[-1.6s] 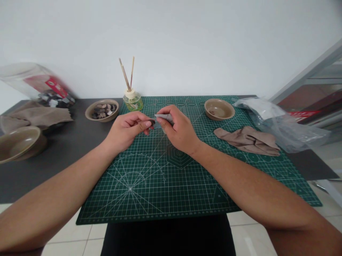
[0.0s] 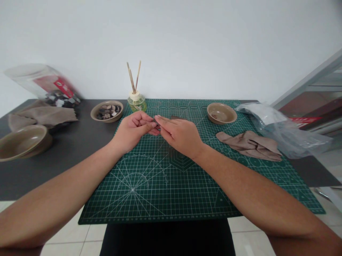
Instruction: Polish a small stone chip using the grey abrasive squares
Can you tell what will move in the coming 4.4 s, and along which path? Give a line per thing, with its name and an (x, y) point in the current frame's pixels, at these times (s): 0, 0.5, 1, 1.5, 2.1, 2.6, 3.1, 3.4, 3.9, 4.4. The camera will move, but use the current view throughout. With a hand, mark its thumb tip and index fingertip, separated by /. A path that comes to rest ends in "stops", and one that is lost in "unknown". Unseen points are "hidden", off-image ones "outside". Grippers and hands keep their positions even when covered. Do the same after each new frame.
right hand: (160, 127)/(152, 118) (165, 122)/(159, 115) (162, 125)/(155, 117) (160, 127)/(153, 118) (163, 127)/(152, 116) (163, 128)/(151, 116) (163, 128)/(148, 116) (164, 127)/(150, 115) stops

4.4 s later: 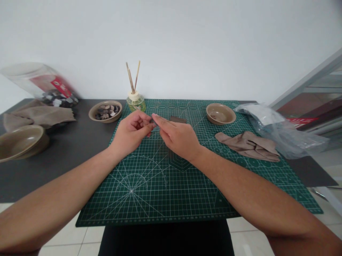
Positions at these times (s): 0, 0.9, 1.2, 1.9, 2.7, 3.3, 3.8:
small brown stone chip: (152, 122) (152, 122) (152, 121) (152, 120) (148, 117) (158, 124) (158, 127)
light grey abrasive square: (156, 127) (156, 126) (157, 126) (156, 125) (163, 130) (167, 127) (165, 129)
left hand: (157, 126)/(149, 124) (158, 125)/(150, 123) (158, 125)/(150, 122) (157, 124)/(149, 123) (154, 121)/(149, 114) (159, 128)/(156, 123) (162, 132)/(157, 127)
right hand: (162, 128)/(150, 115) (164, 128)/(151, 115) (163, 128)/(151, 115) (163, 128)/(150, 115) (163, 128)/(161, 125) (167, 125)/(170, 123) (159, 127)/(158, 127)

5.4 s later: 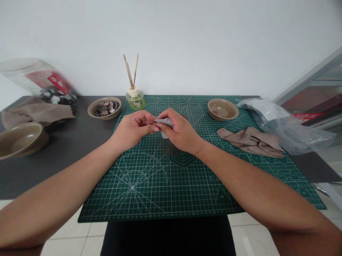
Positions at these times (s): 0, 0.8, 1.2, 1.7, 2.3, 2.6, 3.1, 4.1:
light grey abrasive square: (165, 125) (164, 125) (164, 124) (169, 123) (167, 124) (167, 123) (167, 123) (165, 138)
right hand: (157, 124)/(158, 123) (157, 123)/(159, 123) (157, 123)/(159, 123) (162, 118)/(166, 118) (158, 124)/(162, 121) (157, 123)/(162, 122) (157, 124)/(162, 122) (157, 127)/(157, 120)

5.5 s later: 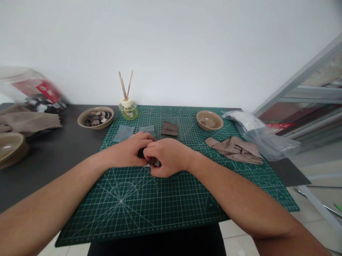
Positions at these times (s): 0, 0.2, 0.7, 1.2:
small brown stone chip: (152, 161) (155, 154) stops
light grey abrasive square: (156, 164) (151, 161) (152, 156) (152, 156)
left hand: (147, 161)/(155, 155) (150, 160)/(154, 152) (141, 134)/(140, 128) (138, 135)/(139, 129)
right hand: (152, 167)/(153, 165) (154, 161)/(154, 159) (163, 130)/(161, 127) (156, 135)/(154, 129)

